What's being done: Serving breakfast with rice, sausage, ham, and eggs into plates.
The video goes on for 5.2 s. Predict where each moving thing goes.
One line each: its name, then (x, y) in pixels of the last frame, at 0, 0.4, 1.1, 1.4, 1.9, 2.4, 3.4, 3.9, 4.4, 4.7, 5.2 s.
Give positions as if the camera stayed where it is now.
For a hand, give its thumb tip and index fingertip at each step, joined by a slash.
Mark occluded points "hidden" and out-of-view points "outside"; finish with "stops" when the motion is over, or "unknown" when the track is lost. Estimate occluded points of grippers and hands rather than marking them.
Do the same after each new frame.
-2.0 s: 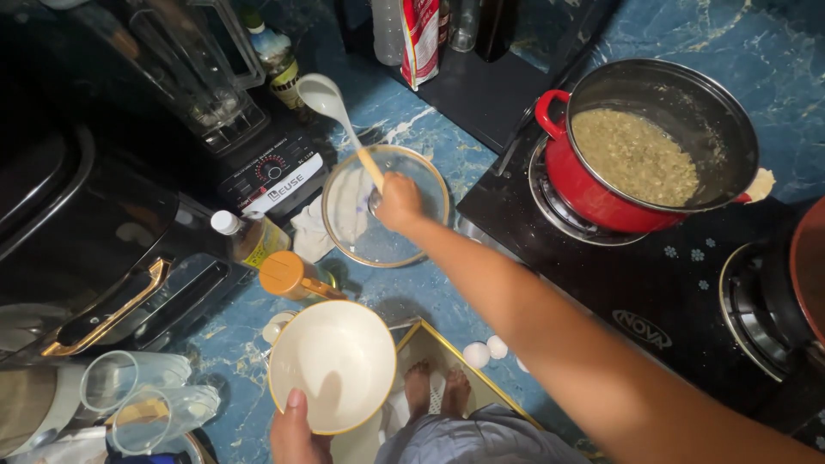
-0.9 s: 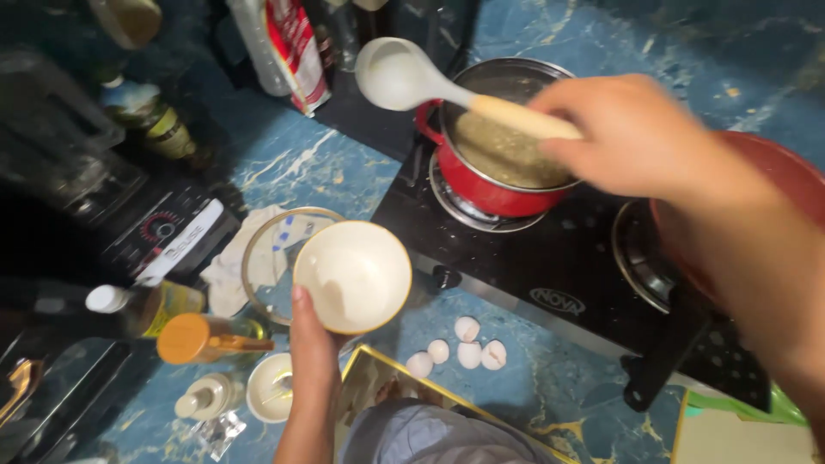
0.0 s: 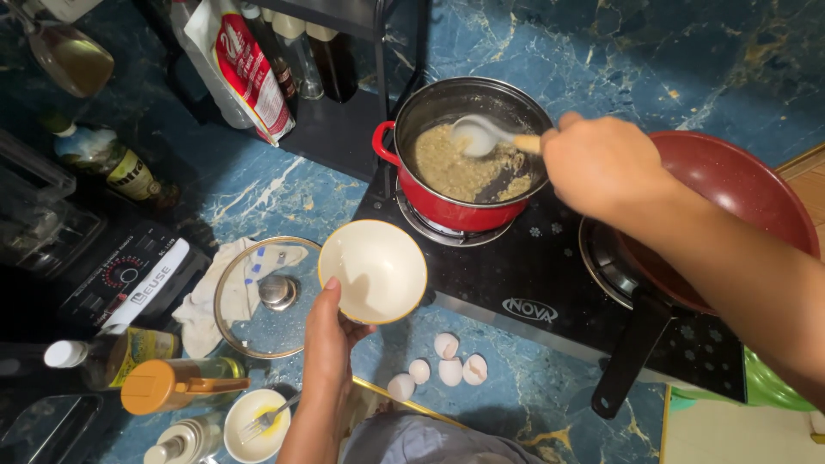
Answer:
grey ladle with wooden handle: (518, 140) (519, 186) (497, 199) (495, 209) (504, 203) (470, 233) (500, 202) (498, 207) (482, 222) (474, 235) (470, 234)
cream bowl with yellow rim: (373, 272) (371, 270) (375, 269) (390, 269) (400, 264) (397, 264) (397, 270) (395, 277) (398, 273) (387, 286) (387, 307)
left hand: (330, 281)/(357, 281) (330, 277)/(356, 278) (337, 275)/(360, 280) (354, 272)/(377, 277) (365, 261)/(393, 273) (360, 271)/(387, 276) (360, 281)/(385, 281) (360, 287)/(386, 291) (362, 283)/(389, 285) (350, 300)/(379, 294) (346, 323)/(376, 312)
right hand: (565, 168)/(562, 152) (577, 202)/(563, 194) (551, 204)/(534, 195) (554, 208)/(537, 207) (572, 206)/(560, 205) (566, 271)/(535, 239) (551, 219)/(536, 210) (564, 213)/(553, 213) (553, 257)/(534, 232) (544, 259)/(537, 245) (510, 244)/(511, 243)

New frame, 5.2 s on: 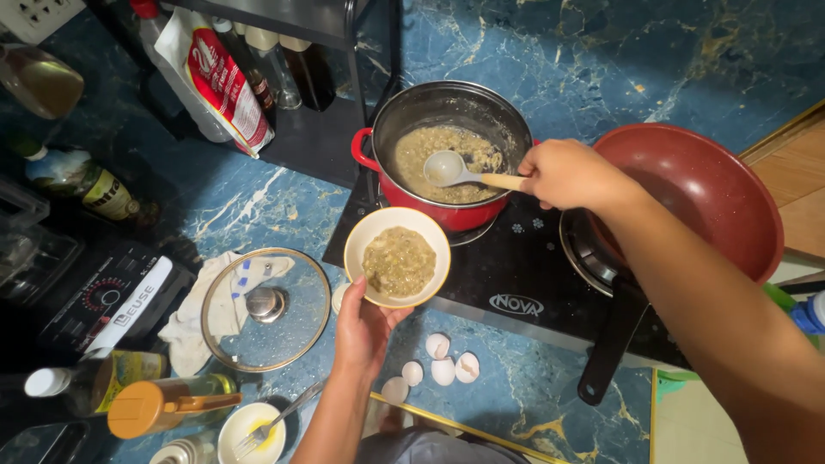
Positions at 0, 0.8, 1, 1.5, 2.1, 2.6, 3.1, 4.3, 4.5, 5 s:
grey ladle with wooden handle: (482, 178) (602, 146) (602, 146) hidden hidden hidden hidden hidden hidden hidden
cream bowl with yellow rim: (397, 256) (510, 342) (556, 408) outside outside outside hidden hidden hidden hidden
left hand: (359, 277)/(386, 262) (423, 323)/(456, 324) (455, 356)/(473, 360) outside outside outside outside unknown
right hand: (522, 184)/(521, 181) (696, 341)/(711, 278) outside outside outside outside outside unknown

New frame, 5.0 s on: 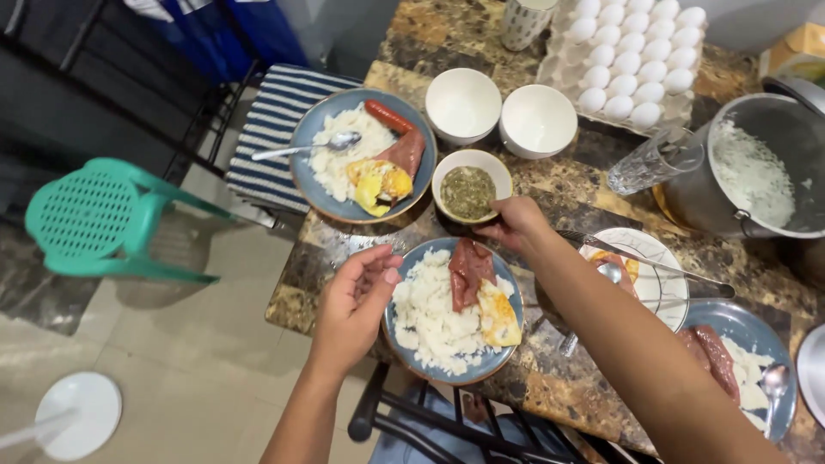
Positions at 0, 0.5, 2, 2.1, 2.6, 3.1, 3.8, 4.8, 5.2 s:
plain white bowl: (538, 121) (533, 118) outside outside hidden outside hidden hidden hidden
left hand: (393, 275)/(391, 250) (410, 254)/(410, 231) outside outside outside outside outside unknown
right hand: (491, 199)/(484, 199) (531, 145)/(526, 158) outside outside outside outside unknown

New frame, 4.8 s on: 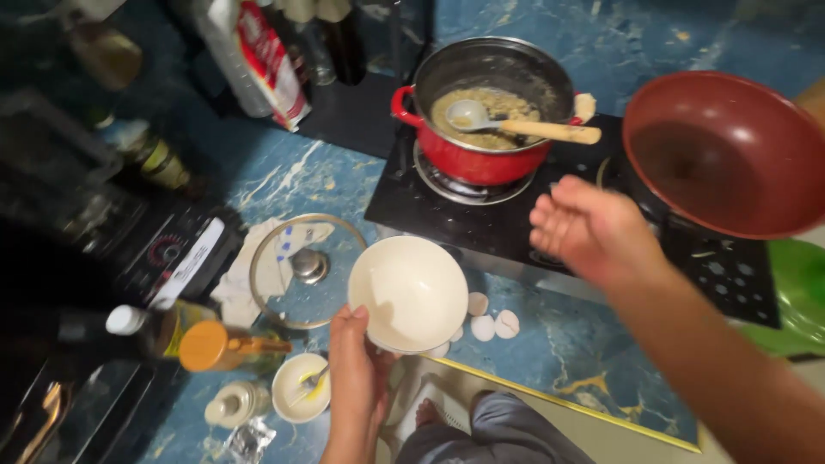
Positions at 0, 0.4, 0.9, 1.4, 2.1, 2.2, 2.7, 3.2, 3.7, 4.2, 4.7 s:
grey ladle with wooden handle: (516, 126) (502, 130) (501, 124) (497, 175) (512, 200) (501, 217) (548, 132) (519, 176) (535, 153) (512, 239) (553, 211)
plain white bowl: (409, 294) (405, 269) (398, 275) (397, 256) (406, 246) (408, 244) (405, 233) (404, 233) (407, 232) (413, 245) (415, 244)
left hand: (359, 311)/(368, 299) (359, 283)/(367, 273) (354, 284)/(361, 278) (353, 263)/(359, 262) (362, 247)/(379, 248) (361, 245)/(380, 244) (357, 241)/(374, 234) (358, 239)/(370, 234) (361, 236)/(378, 234) (366, 248)/(390, 242) (366, 249)/(388, 239)
right hand: (563, 187)/(563, 188) (540, 136)/(539, 130) (526, 147)/(530, 128) (565, 160)/(555, 155) (631, 224)/(623, 197) (608, 258)/(598, 224) (666, 146)/(660, 133) (577, 186)/(576, 167) (634, 140)/(623, 144) (623, 297)/(612, 265) (697, 261)/(707, 229)

